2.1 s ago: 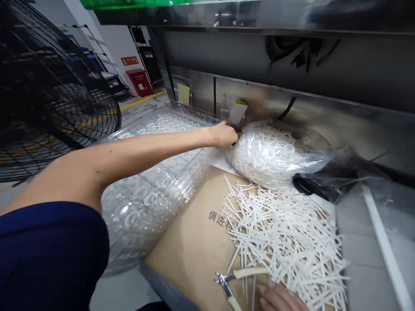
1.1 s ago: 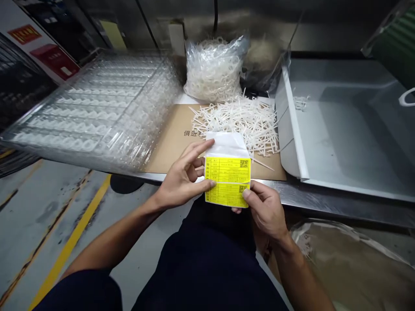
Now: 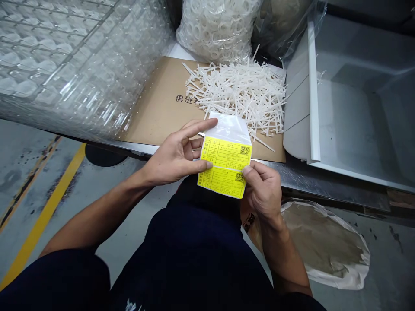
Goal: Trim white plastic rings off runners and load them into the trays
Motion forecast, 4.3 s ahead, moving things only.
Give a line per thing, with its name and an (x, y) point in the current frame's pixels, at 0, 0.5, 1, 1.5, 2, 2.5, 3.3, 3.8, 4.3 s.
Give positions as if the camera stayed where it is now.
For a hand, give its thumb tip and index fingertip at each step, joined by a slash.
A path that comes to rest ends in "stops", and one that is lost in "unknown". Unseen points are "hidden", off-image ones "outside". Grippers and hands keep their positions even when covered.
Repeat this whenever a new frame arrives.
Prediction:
yellow label sheet with long white backing: (226, 156) (223, 157) (222, 140) (223, 136) (224, 138) (224, 138) (211, 132) (186, 121) (183, 119)
left hand: (218, 167)/(222, 122) (215, 165)/(219, 122) (212, 147)/(212, 108) (210, 139)/(211, 120) (211, 140)/(212, 122) (211, 140)/(212, 123) (198, 128)/(201, 116) (174, 119)/(180, 109) (172, 119)/(178, 109)
right hand: (242, 166)/(238, 177) (240, 164)/(235, 174) (240, 148)/(239, 163) (239, 145)/(239, 160) (240, 146)/(238, 159) (241, 147)/(238, 160) (233, 129)/(230, 142) outside unknown

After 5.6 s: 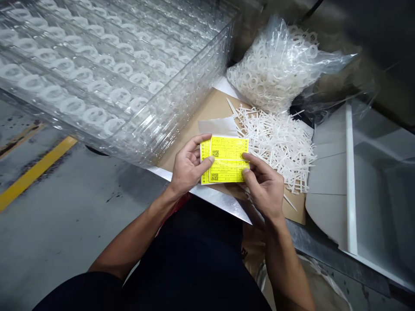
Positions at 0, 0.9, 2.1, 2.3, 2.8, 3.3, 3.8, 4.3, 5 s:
yellow label sheet with long white backing: (207, 150) (207, 150) (219, 167) (218, 172) (223, 135) (223, 139) (225, 140) (225, 141) (221, 145)
small yellow label sheet: (230, 160) (230, 161) (243, 165) (228, 157) (221, 165) stops
left hand: (216, 157)/(210, 137) (216, 159)/(211, 138) (217, 160)/(220, 144) (219, 165)/(219, 143) (218, 162)/(210, 132) (219, 165)/(209, 130) (214, 163)/(211, 134) (213, 166)/(213, 139) (215, 166)/(214, 143)
right hand: (244, 169)/(241, 156) (245, 171)/(244, 157) (237, 161)/(230, 148) (224, 151)/(212, 141) (231, 163)/(230, 166) (231, 164)/(228, 164) stops

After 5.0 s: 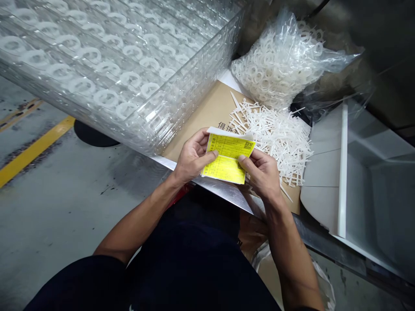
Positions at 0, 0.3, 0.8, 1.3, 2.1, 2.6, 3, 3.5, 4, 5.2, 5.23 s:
yellow label sheet with long white backing: (227, 136) (228, 136) (211, 155) (222, 154) (222, 154) (222, 154) (220, 155) (217, 155) (222, 155) (221, 165) (220, 163)
small yellow label sheet: (227, 158) (227, 157) (237, 159) (259, 164) (259, 164) (258, 164) (256, 165) (252, 164) (226, 157) (221, 165) (220, 163)
left hand: (220, 156)/(220, 135) (221, 152)/(221, 137) (216, 140)/(220, 140) (216, 140)/(221, 140) (216, 140)/(221, 140) (216, 140)/(221, 140) (215, 140)/(221, 141) (215, 140)/(221, 141) (214, 137)/(220, 142) (199, 145)/(204, 151) (200, 145)/(205, 149)
right hand: (237, 156)/(233, 153) (236, 156)/(233, 152) (245, 156)/(241, 153) (264, 162)/(262, 156) (265, 161)/(262, 156) (265, 162)/(262, 157) (262, 162)/(259, 156) (259, 161)/(256, 155) (235, 151)/(231, 150) stops

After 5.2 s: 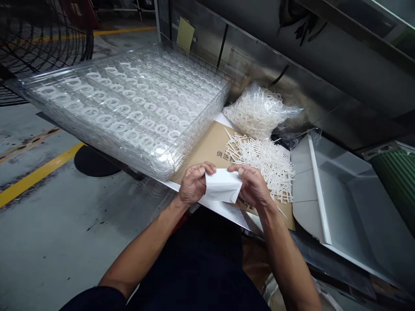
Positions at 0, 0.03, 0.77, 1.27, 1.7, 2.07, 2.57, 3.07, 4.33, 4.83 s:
yellow label sheet with long white backing: (222, 186) (221, 185) (241, 126) (248, 53) (240, 72) (241, 66) stops
small yellow label sheet: (222, 186) (221, 185) (241, 126) (248, 53) (240, 72) (241, 66) stops
cutters with cream handles: hidden hidden (240, 191) (240, 191) (240, 191) (240, 191) (236, 189) (241, 183) (258, 182) (260, 176)
white runner with two rings: hidden hidden hidden hidden hidden hidden hidden (330, 199) (349, 188) (287, 183)
left hand: (206, 170)/(210, 174) (207, 170)/(210, 173) (212, 166)/(212, 157) (214, 166)/(217, 165) (215, 167)/(217, 167) (214, 170)/(215, 165) (218, 171)/(216, 164) (242, 163)/(236, 151) (353, 184)/(354, 183) unknown
right hand: (236, 172)/(230, 172) (235, 173)/(229, 171) (251, 124)/(249, 122) (261, 35)/(258, 39) (246, 47)/(249, 39) unknown

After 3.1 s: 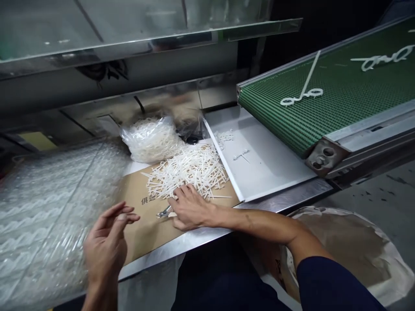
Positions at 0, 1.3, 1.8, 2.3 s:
cutters with cream handles: (169, 212) (179, 198) (175, 194) (180, 192)
white runner with two rings: (241, 156) (243, 139) (202, 177) (156, 220)
left hand: (129, 210)/(125, 203) (241, 135)/(244, 132) unknown
right hand: (174, 217)/(173, 205) (175, 182)/(172, 194) (180, 186)/(174, 193) (184, 185)/(175, 195)

